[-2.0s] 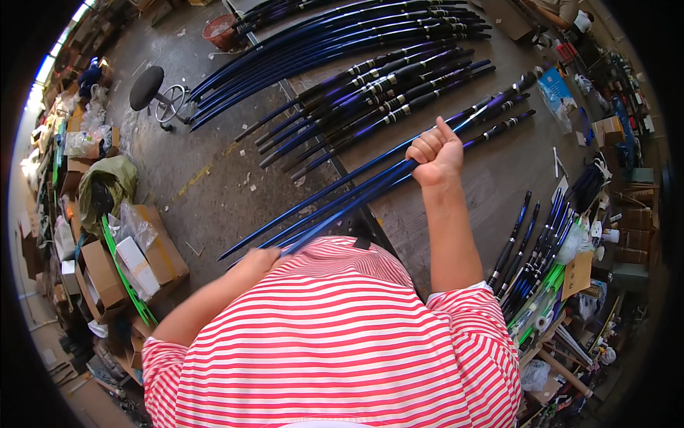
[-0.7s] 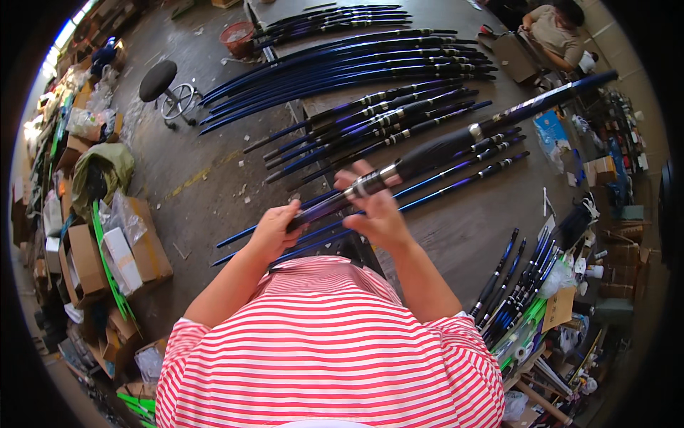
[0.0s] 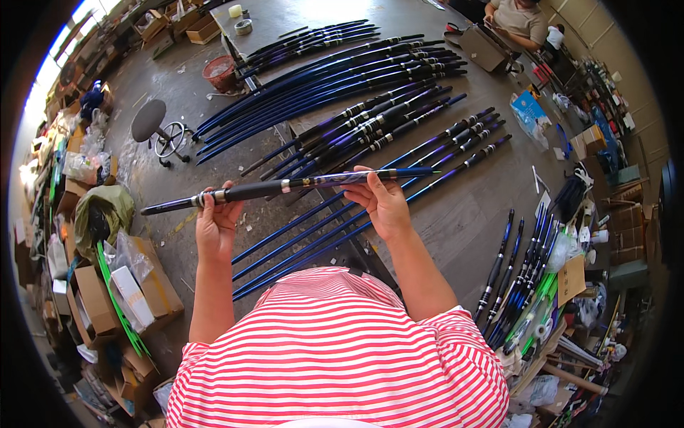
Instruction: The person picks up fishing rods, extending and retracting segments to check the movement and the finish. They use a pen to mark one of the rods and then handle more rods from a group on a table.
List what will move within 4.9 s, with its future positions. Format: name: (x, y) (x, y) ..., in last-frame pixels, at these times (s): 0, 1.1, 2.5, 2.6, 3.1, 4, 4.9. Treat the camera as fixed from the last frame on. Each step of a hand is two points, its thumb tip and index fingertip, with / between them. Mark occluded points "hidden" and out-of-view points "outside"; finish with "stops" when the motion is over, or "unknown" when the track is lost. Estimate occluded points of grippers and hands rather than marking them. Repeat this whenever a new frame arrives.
blue telescopic fishing rod: (283, 186) (410, 59) (386, 176) (367, 166) (352, 166) stops
blue telescopic fishing rod: (369, 149) (369, 149) (369, 149) (369, 149) (373, 147) (342, 184) (241, 180)
left hand: (206, 198)/(213, 189) (315, 179)/(348, 190) (307, 245)/(296, 256) (303, 219)/(290, 222) (304, 203)/(300, 197) (198, 198)/(212, 199) (180, 165)/(191, 143)
right hand: (378, 173)/(364, 165) (331, 189)/(327, 181) (407, 139)/(412, 159) (389, 140)/(387, 149) (376, 157)/(377, 168) (430, 160)/(419, 159) (367, 224)/(373, 243)

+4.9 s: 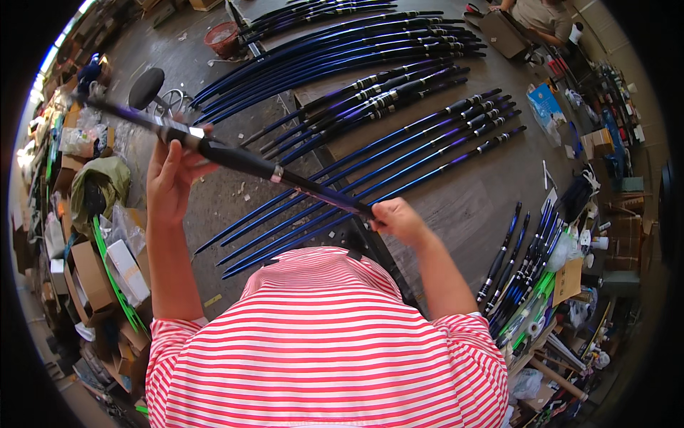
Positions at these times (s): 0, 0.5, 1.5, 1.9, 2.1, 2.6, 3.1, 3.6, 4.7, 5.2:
blue telescopic fishing rod: (235, 159) (444, 14) (380, 173) (387, 163) (370, 138) (363, 156) hidden hidden hidden hidden
blue telescopic fishing rod: (358, 119) (358, 119) (358, 119) (358, 119) (358, 119) (366, 118) (452, 103) (339, 177) (319, 62) (485, 57)
left hand: (166, 144)/(180, 117) (323, 167)/(347, 166) (286, 238)/(268, 219) (284, 238)/(271, 256) (285, 193)/(270, 196) (286, 172)/(280, 162) (281, 177)/(299, 196) (172, 182)/(192, 177) (287, 169)/(319, 174) (312, 205)/(331, 216)
right hand: (374, 209)/(379, 229) (327, 191)/(332, 180) (434, 134)/(430, 149) (421, 116)/(424, 141) (392, 114)/(388, 120) (373, 120)/(372, 130) (347, 162)/(340, 149) (456, 174)/(443, 170) (349, 215)/(340, 214) (329, 203)/(338, 173)

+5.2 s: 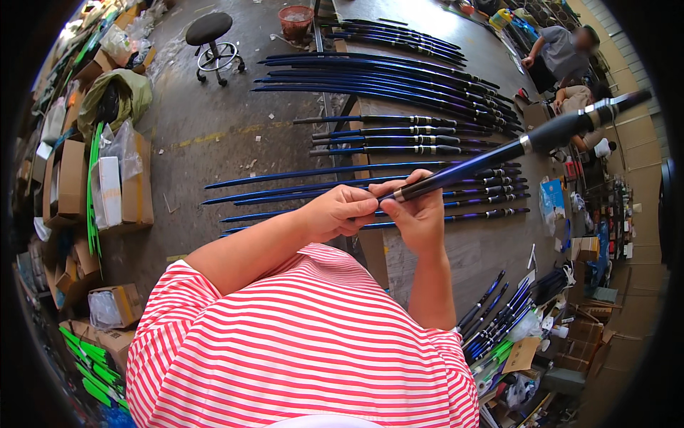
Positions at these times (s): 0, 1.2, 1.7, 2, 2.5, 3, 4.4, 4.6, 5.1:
blue telescopic fishing rod: (529, 142) (423, 225) (417, 210) (404, 212) hidden hidden hidden hidden hidden
blue telescopic fishing rod: (406, 150) (406, 150) (406, 150) (406, 150) (417, 157) (468, 170) (382, 73) (552, 115) (447, 194)
left hand: (374, 197)/(383, 213) (296, 258)/(286, 254) (329, 221)/(324, 214) (343, 211)/(340, 203) (339, 174)/(325, 173) (324, 193)/(326, 213) (345, 114)/(366, 112) (381, 164)/(412, 189) (281, 181)/(268, 198)
right hand: (390, 201)/(407, 181) (487, 199)/(476, 215) (456, 200)/(451, 204) (452, 198)/(448, 216) (440, 179)/(431, 187) (402, 194)/(405, 169) (430, 221)/(401, 235) (432, 198)/(417, 197) (509, 190)/(495, 184)

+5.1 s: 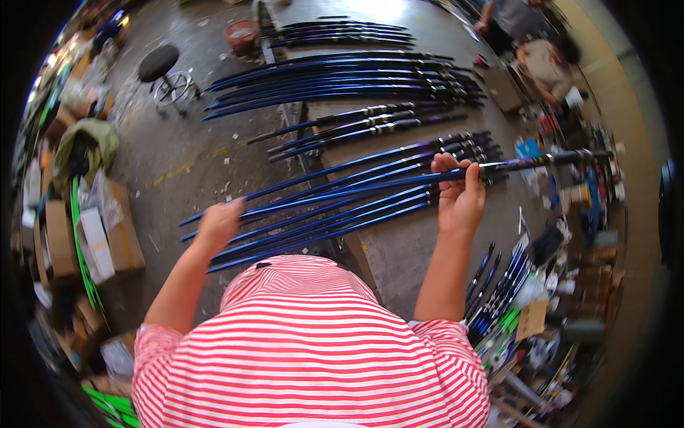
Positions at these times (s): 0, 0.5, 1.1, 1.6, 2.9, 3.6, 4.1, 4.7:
blue telescopic fishing rod: (411, 181) (367, 193) (384, 179) hidden hidden hidden hidden hidden
blue telescopic fishing rod: (369, 132) (369, 132) (369, 132) (369, 131) (351, 191) (278, 185) (391, 55) (411, 189)
left hand: (243, 206)/(236, 224) (303, 229)/(300, 195) (320, 211)/(300, 222) (307, 169)/(301, 165) (187, 168)/(202, 175) (179, 139)/(197, 135) (328, 178)/(354, 194) (207, 214)/(201, 233)
right hand: (473, 166)/(456, 163) (423, 172)/(420, 176) (422, 157)/(414, 167) (391, 221)/(388, 224) (436, 196)/(428, 193) (389, 236)/(390, 248) (352, 207)/(346, 208) (465, 173)/(457, 172)

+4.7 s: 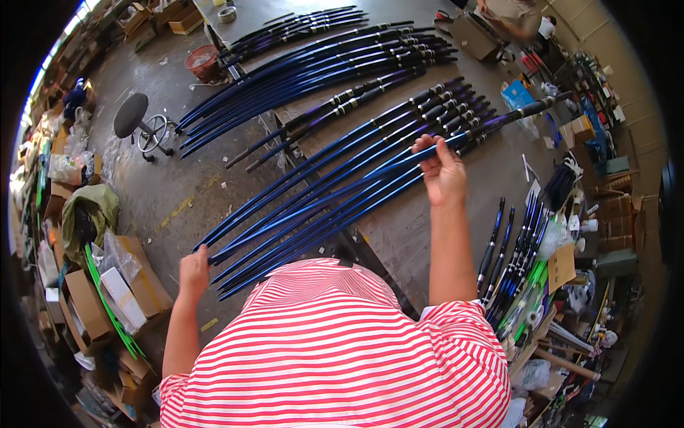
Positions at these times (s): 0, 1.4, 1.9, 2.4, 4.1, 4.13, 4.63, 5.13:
blue telescopic fishing rod: (331, 116) (342, 108) (356, 110) (422, 142) (439, 85) (447, 87) (408, 153) (374, 183)
left hand: (205, 246)/(206, 265) (278, 171)/(270, 168) (280, 173)/(268, 184) (262, 207)/(284, 226) (312, 199)/(338, 218) (313, 205)/(338, 221) (291, 232)/(290, 250) (251, 250)/(247, 225)
right hand: (445, 137)/(436, 138) (381, 224)/(383, 226) (382, 209)/(383, 211) (356, 182)/(345, 171) (338, 187)/(338, 182) (343, 186)/(341, 180) (379, 171)/(389, 149) (423, 156)/(420, 154)

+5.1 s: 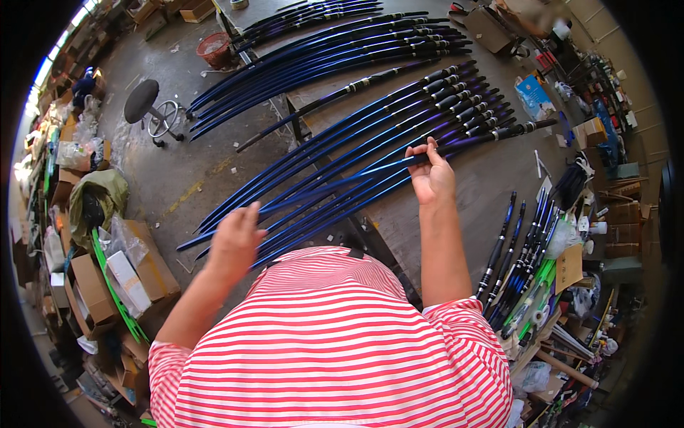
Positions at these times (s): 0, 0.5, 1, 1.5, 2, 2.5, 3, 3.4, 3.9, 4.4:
blue telescopic fishing rod: (385, 168) (408, 199) (403, 199) (398, 200) hidden hidden hidden hidden hidden hidden
blue telescopic fishing rod: (333, 96) (333, 96) (333, 96) (346, 105) (394, 143) (353, 172) (266, 180) (247, 190) outside (406, 152)
left hand: (258, 232)/(254, 207) (291, 273)/(294, 294) (322, 228)/(313, 222) (277, 157)/(264, 165) (261, 204)/(280, 200) (226, 233)/(234, 255) (174, 191)/(191, 179) (155, 178)/(174, 168) (294, 151)/(336, 143) (234, 218)/(233, 231)
right hand: (436, 143)/(432, 141) (462, 145)/(455, 173) (432, 175)/(430, 189) (440, 175)/(433, 190) (393, 127)/(393, 123) (437, 123)/(421, 112) (388, 168)/(372, 156) (375, 195)/(375, 209) (340, 174)/(329, 172) (456, 125)/(441, 122)

